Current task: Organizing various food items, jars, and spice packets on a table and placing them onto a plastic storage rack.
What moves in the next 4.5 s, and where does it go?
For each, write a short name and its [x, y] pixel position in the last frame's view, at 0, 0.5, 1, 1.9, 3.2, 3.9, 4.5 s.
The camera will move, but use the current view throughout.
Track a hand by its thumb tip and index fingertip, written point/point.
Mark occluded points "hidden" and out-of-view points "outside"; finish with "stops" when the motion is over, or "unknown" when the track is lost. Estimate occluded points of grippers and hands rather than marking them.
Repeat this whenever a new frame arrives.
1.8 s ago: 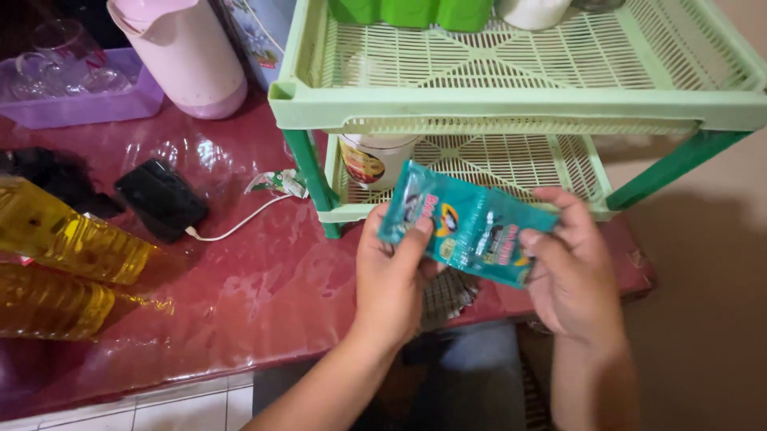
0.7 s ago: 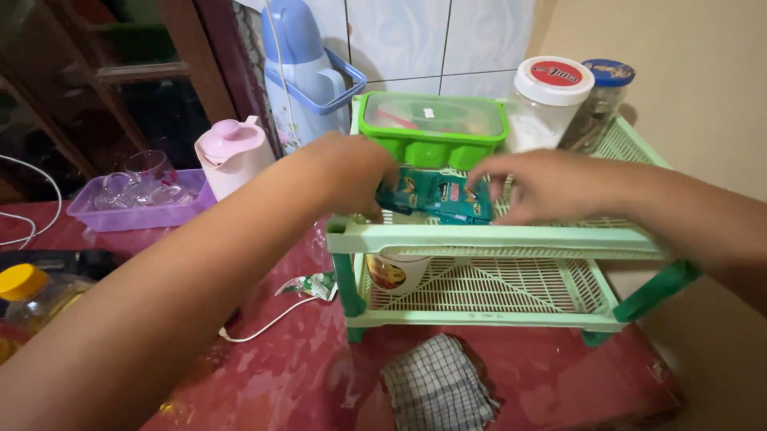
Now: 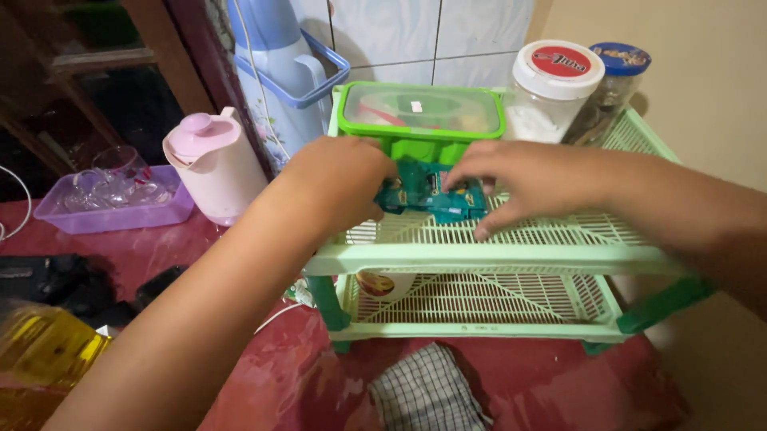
left hand: [373, 217]/[390, 186] [371, 200]/[388, 186] [376, 212]/[383, 188] [370, 213]/[383, 192] [376, 213]/[389, 208] [364, 211]/[368, 206] [368, 193]/[368, 197]
right hand: [473, 234]/[444, 191] [459, 223]/[437, 186] [443, 218]/[430, 182] [455, 219]/[435, 191] [467, 216]/[435, 196] [474, 219]/[434, 190] [474, 220]/[444, 191]

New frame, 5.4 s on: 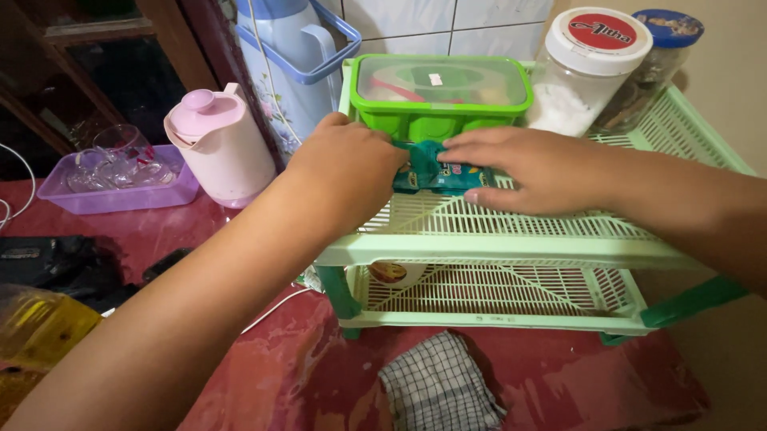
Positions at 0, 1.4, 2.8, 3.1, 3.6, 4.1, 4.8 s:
teal sachet strip: [436, 170] [433, 172] hidden hidden hidden [400, 175] [400, 175]
small square purple container: hidden hidden outside outside outside [271, 381] [263, 388]
black BonCabe packet: hidden hidden outside outside outside [272, 401] [244, 378]
red Royco packet: hidden hidden outside outside outside [217, 393] outside
left hand: [377, 176]/[391, 176] [380, 179]/[384, 177] outside outside outside outside/[192, 362] [253, 404]/[225, 347]
right hand: [474, 198]/[446, 156] [474, 210]/[460, 176] outside outside outside [323, 367]/[326, 359] [265, 368]/[265, 353]

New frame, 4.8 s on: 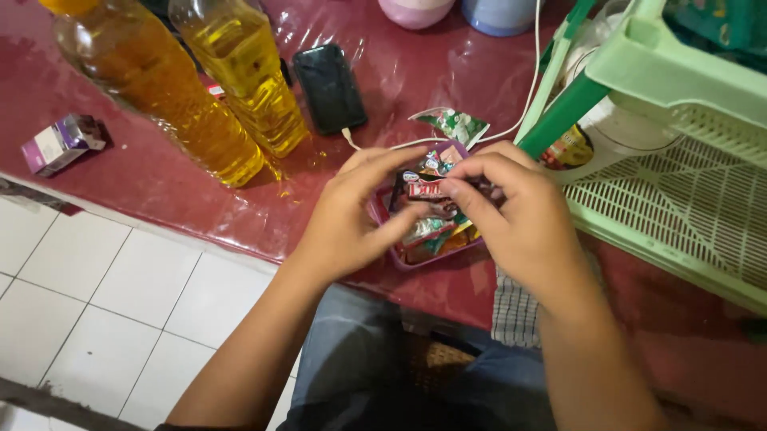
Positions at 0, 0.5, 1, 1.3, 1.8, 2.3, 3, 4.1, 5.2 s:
black BonCabe packet: [424, 189] [422, 184] [372, 133] [372, 133] [366, 132] [409, 142] [412, 136] [425, 146] [349, 103]
red Royco packet: [425, 230] [425, 230] [425, 230] [394, 220] [420, 199] [414, 178] [441, 150] [445, 136] [337, 134]
left hand: [425, 218]/[421, 150] [407, 192]/[403, 157] [366, 157]/[355, 135] [364, 157]/[354, 139] [361, 156]/[350, 138] [401, 188]/[397, 150] [398, 174]/[390, 147] [411, 185]/[414, 158] [354, 152]/[352, 126]
right hand: [449, 189]/[454, 175] [451, 198]/[456, 190] [423, 216]/[433, 189] [425, 218]/[433, 203] [447, 205]/[447, 161] [439, 180]/[445, 136] [460, 174]/[474, 162] [422, 179]/[439, 177] [421, 208]/[433, 192]

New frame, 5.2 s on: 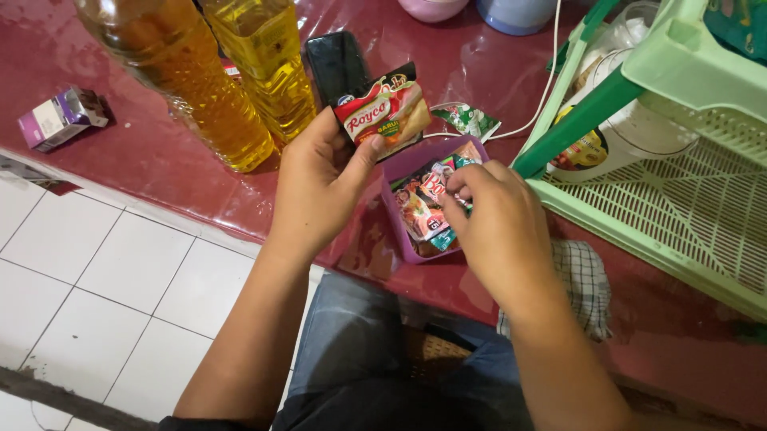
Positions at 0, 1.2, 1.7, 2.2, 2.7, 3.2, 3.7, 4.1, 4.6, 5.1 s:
black BonCabe packet: [379, 89] [416, 116] [397, 87] [393, 90] [397, 93] [413, 110] [414, 145] [414, 172] [405, 176] hidden
red Royco packet: [383, 117] [407, 141] [391, 122] [388, 124] [390, 126] [401, 141] [433, 162] [406, 136] [395, 137] [427, 164]
black BonCabe packet: [425, 206] [412, 93] [378, 73] [375, 76] [378, 80] [394, 94] [427, 122] [398, 95] [389, 98] [425, 139]
green Ladaku sachet: hidden [432, 192] [432, 192] [449, 199] [446, 204] [481, 179] [465, 121] hidden hidden hidden
teal seasoning sachet: hidden [454, 219] [454, 219] [454, 219] [454, 219] [454, 219] [454, 219] [454, 219] [475, 178] [444, 125]
left hand: [380, 140]/[380, 113] [393, 159]/[388, 133] [380, 143]/[369, 109] [376, 141]/[370, 119] [378, 145]/[372, 120] [386, 156]/[384, 131] [412, 171]/[414, 155] [390, 150]/[370, 93] [383, 156]/[373, 116] [410, 168]/[410, 151]
right hand: [442, 201]/[456, 186] [485, 169]/[490, 145] [461, 193]/[474, 153] [478, 166]/[480, 153] [454, 198]/[465, 156] [501, 163]/[506, 136] [474, 135]/[473, 97] [458, 207]/[480, 182] [510, 175]/[522, 169] [478, 142]/[480, 131]

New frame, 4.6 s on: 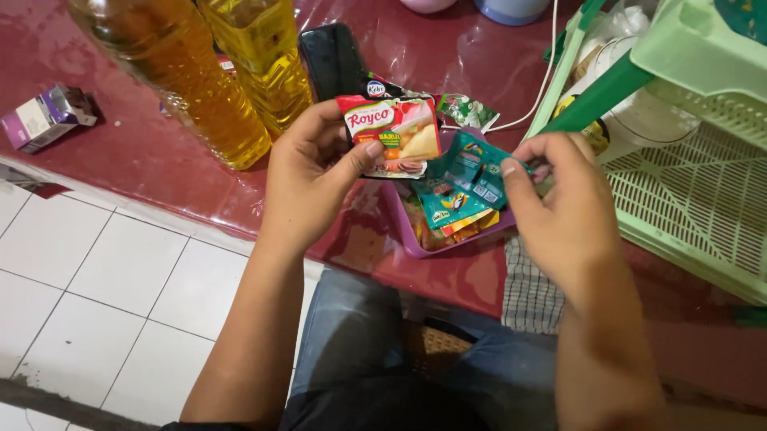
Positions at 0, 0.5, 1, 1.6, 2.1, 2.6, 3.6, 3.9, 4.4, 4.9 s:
black BonCabe packet: [400, 169] hidden hidden [390, 148] [382, 146] [407, 169] outside outside hidden outside
red Royco packet: [389, 129] [422, 156] [412, 142] [372, 108] [362, 107] [391, 128] outside outside hidden outside
black BonCabe packet: [381, 90] [420, 130] [394, 106] [362, 75] [351, 75] [382, 93] outside hidden hidden hidden
teal seasoning sachet: [477, 168] [444, 113] [448, 112] [413, 79] [400, 75] [431, 95] hidden hidden hidden hidden
teal seasoning sachet: [451, 205] [451, 205] [451, 205] [451, 205] [454, 173] [507, 164] outside hidden outside hidden
left hand: [378, 149]/[366, 109] [406, 160]/[405, 143] [390, 147]/[389, 135] [358, 123]/[353, 102] [350, 122]/[345, 110] [374, 141]/[373, 129] outside outside unknown
right hand: [506, 164]/[518, 158] [474, 132]/[474, 120] [486, 135]/[483, 116] [459, 217]/[454, 187] [493, 187]/[485, 165] [515, 168]/[560, 137] outside unknown

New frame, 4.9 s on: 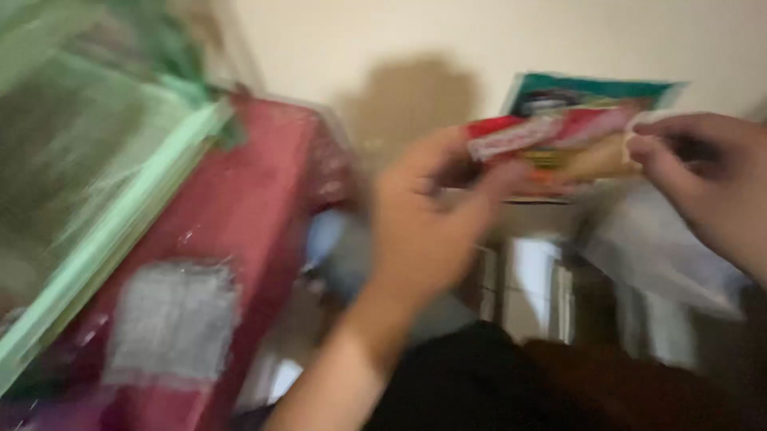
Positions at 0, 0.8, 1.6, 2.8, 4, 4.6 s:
black BonCabe packet: [393, 347] outside outside outside hidden hidden
red Royco packet: [554, 146] outside outside outside outside outside
black BonCabe packet: [551, 105] outside outside outside hidden hidden
teal seasoning sachet: [596, 96] outside outside outside outside outside
yellow-orange seasoning sachet: hidden [13, 401] outside outside hidden hidden
left hand: [518, 178]/[513, 150] outside outside outside outside outside
right hand: [633, 150]/[643, 133] [66, 365]/[84, 327] outside outside outside outside

